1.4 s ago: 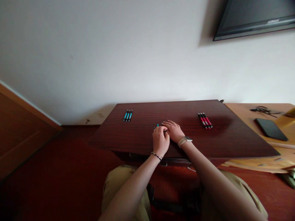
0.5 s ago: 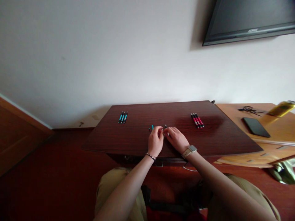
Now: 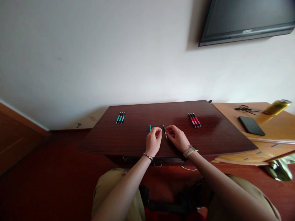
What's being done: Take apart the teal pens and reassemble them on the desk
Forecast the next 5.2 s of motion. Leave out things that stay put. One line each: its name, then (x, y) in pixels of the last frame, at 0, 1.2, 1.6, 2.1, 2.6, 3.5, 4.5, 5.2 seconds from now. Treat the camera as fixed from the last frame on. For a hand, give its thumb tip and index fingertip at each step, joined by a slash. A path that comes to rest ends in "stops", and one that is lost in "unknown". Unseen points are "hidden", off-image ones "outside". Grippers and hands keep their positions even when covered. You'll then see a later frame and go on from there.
small pen spring: hidden hidden hidden hidden hidden (162, 133) (163, 133) (175, 131)
left hand: (161, 132)/(162, 131) (161, 133)/(163, 132) (162, 133)/(163, 133) (162, 136)/(162, 129) (162, 136)/(163, 129) (161, 133)/(161, 129) (161, 135)/(162, 130) (152, 139)/(157, 133)
right hand: (168, 134)/(167, 130) (167, 133)/(164, 129) (166, 133)/(163, 130) (164, 135)/(161, 133) (164, 134)/(162, 133) (167, 133)/(164, 130) (166, 133)/(165, 130) (178, 131)/(177, 126)

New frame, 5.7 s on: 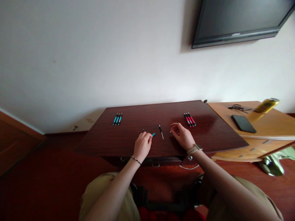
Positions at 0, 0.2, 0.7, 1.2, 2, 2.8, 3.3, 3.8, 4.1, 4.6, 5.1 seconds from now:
teal pen barrel: (153, 135) (151, 136) (156, 133) (158, 132) (156, 131) (155, 130) (155, 129) (155, 130) (155, 130) (159, 129) (163, 128)
black pen top with refill: (161, 130) (161, 130) (161, 130) (161, 130) (161, 130) hidden hidden (159, 130) (159, 131) (153, 125) (161, 124)
small pen spring: (171, 131) (169, 132) (161, 129) hidden hidden hidden hidden hidden hidden hidden hidden
left hand: (150, 139)/(153, 139) (149, 139)/(152, 137) (153, 136)/(156, 135) (155, 134)/(158, 134) (153, 133)/(156, 131) (153, 134)/(155, 131) (153, 133)/(155, 131) (154, 133)/(155, 132) (154, 133)/(155, 132) (159, 132)/(159, 130) (165, 131)/(164, 129)
right hand: (173, 131)/(172, 126) (172, 131)/(170, 126) (163, 129)/(163, 124) (163, 130)/(163, 125) (162, 133)/(158, 131) (160, 136)/(156, 135) (162, 134)/(157, 132) (164, 133)/(162, 129) (166, 132)/(164, 129) (161, 129)/(161, 128) (165, 130)/(165, 128)

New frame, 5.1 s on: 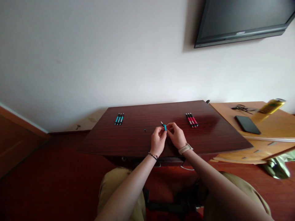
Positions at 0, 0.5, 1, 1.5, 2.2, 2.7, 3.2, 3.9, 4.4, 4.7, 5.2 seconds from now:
teal pen barrel: (165, 128) (163, 129) (165, 132) (167, 137) (172, 144) (162, 135) (163, 135) (163, 132) (161, 134) stops
black pen top with refill: (163, 124) (164, 126) (171, 121) (168, 125) (175, 123) (176, 124) (175, 124) (167, 121) (159, 125) stops
left hand: (167, 131)/(166, 129) (165, 132)/(164, 131) (162, 135)/(163, 133) (159, 138)/(162, 133) (172, 148)/(170, 147) (158, 138)/(158, 138) (158, 137)/(159, 137) (162, 138)/(162, 137) stops
right hand: (167, 130)/(167, 128) (167, 132)/(166, 129) (168, 126)/(168, 124) (167, 128)/(166, 127) (171, 126)/(171, 124) (172, 127)/(173, 125) (171, 129)/(172, 127) (165, 127)/(164, 127) (161, 131)/(161, 129) stops

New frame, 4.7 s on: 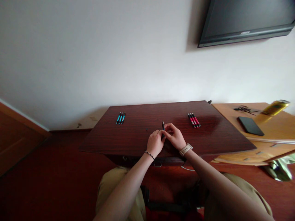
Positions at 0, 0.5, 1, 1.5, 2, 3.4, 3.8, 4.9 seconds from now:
black pen top with refill: (163, 125) (163, 125) (164, 125) (166, 125) (164, 126) (163, 125) (168, 124) (171, 129)
right hand: (163, 131)/(164, 129) (164, 130)/(164, 130) (165, 130)/(164, 130) (165, 131)/(164, 129) (165, 130)/(163, 130) (163, 131)/(161, 130) (166, 128)/(164, 127) (174, 128)/(173, 129)

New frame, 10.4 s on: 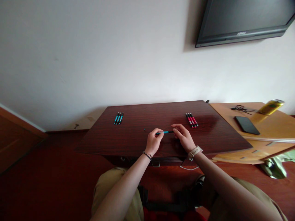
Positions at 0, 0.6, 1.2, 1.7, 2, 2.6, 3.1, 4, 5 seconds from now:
left hand: (163, 133)/(164, 134) (163, 132)/(164, 134) (162, 131)/(163, 131) (161, 131)/(162, 132) (162, 130)/(162, 133) (161, 130)/(163, 133) (162, 130)/(163, 133) (161, 130)/(162, 132) (150, 126)/(151, 126)

